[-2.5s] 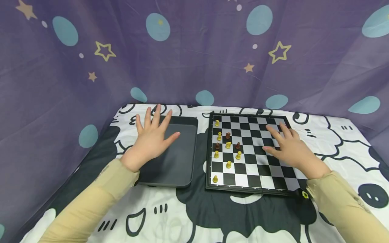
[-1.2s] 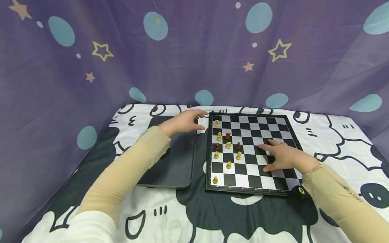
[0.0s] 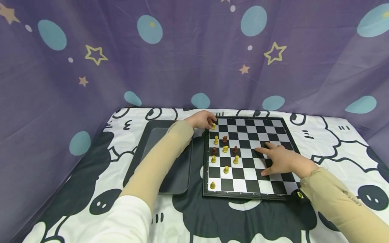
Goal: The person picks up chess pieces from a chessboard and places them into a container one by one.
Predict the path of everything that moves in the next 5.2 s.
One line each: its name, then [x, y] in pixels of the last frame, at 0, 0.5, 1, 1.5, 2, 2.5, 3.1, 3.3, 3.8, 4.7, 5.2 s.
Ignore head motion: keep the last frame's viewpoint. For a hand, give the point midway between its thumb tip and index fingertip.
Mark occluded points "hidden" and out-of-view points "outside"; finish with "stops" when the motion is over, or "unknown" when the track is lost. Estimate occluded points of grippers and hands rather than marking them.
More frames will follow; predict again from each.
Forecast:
yellow chess pawn: [214, 126] [214, 126] [214, 126] [213, 126] [212, 124] [210, 122] [202, 124] [198, 125] [188, 127] [181, 135] [183, 135]
left hand: [209, 124] [210, 125] [210, 127] [209, 126] [209, 124] [207, 123] [199, 125] [196, 126] [185, 127] [177, 134] [178, 136]

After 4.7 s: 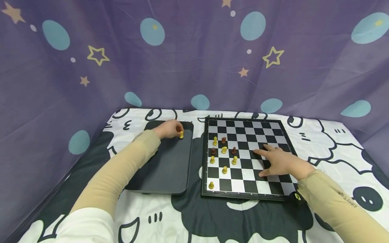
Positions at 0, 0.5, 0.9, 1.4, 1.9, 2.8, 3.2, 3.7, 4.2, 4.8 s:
left hand: [177, 135] [177, 137] [177, 137] [176, 135] [179, 133] [195, 134] [206, 135] [212, 139] stops

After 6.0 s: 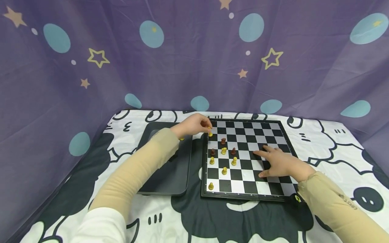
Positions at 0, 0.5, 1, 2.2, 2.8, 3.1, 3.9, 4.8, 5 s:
tall yellow chess piece: [210, 132] [202, 130] [195, 131] [181, 144] stops
left hand: [207, 131] [199, 128] [191, 129] [178, 142] [178, 143] [178, 140] [184, 137] [208, 142] [210, 145]

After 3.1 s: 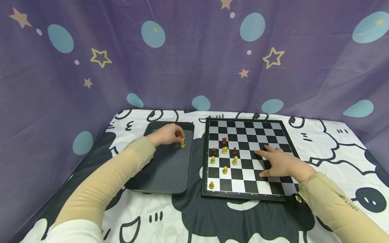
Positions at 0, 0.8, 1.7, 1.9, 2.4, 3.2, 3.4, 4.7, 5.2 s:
left hand: [179, 140] [185, 136] [209, 142] [211, 145] [213, 149] [212, 151] [211, 152] [209, 147] [204, 146]

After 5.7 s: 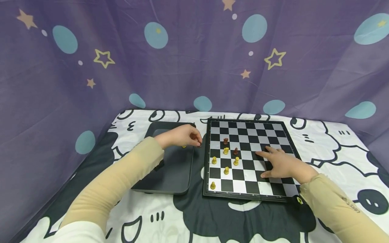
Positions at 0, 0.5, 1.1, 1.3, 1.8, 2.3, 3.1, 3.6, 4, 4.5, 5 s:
dark brown chess pawn: [199, 146] [189, 149] [184, 152] stops
left hand: [196, 145] [186, 148] [181, 152] [181, 152] [181, 152] [180, 149] [184, 144] [196, 148] [206, 152] [211, 157] [212, 160]

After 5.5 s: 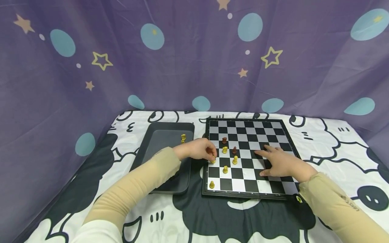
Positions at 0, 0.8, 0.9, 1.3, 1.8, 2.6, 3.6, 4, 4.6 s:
yellow chess pawn: [213, 160] [212, 159] [211, 156] [206, 152] [195, 145] [179, 142] [177, 139] stops
left hand: [210, 160] [210, 158] [209, 155] [203, 152] [192, 145] [175, 141] [174, 138] stops

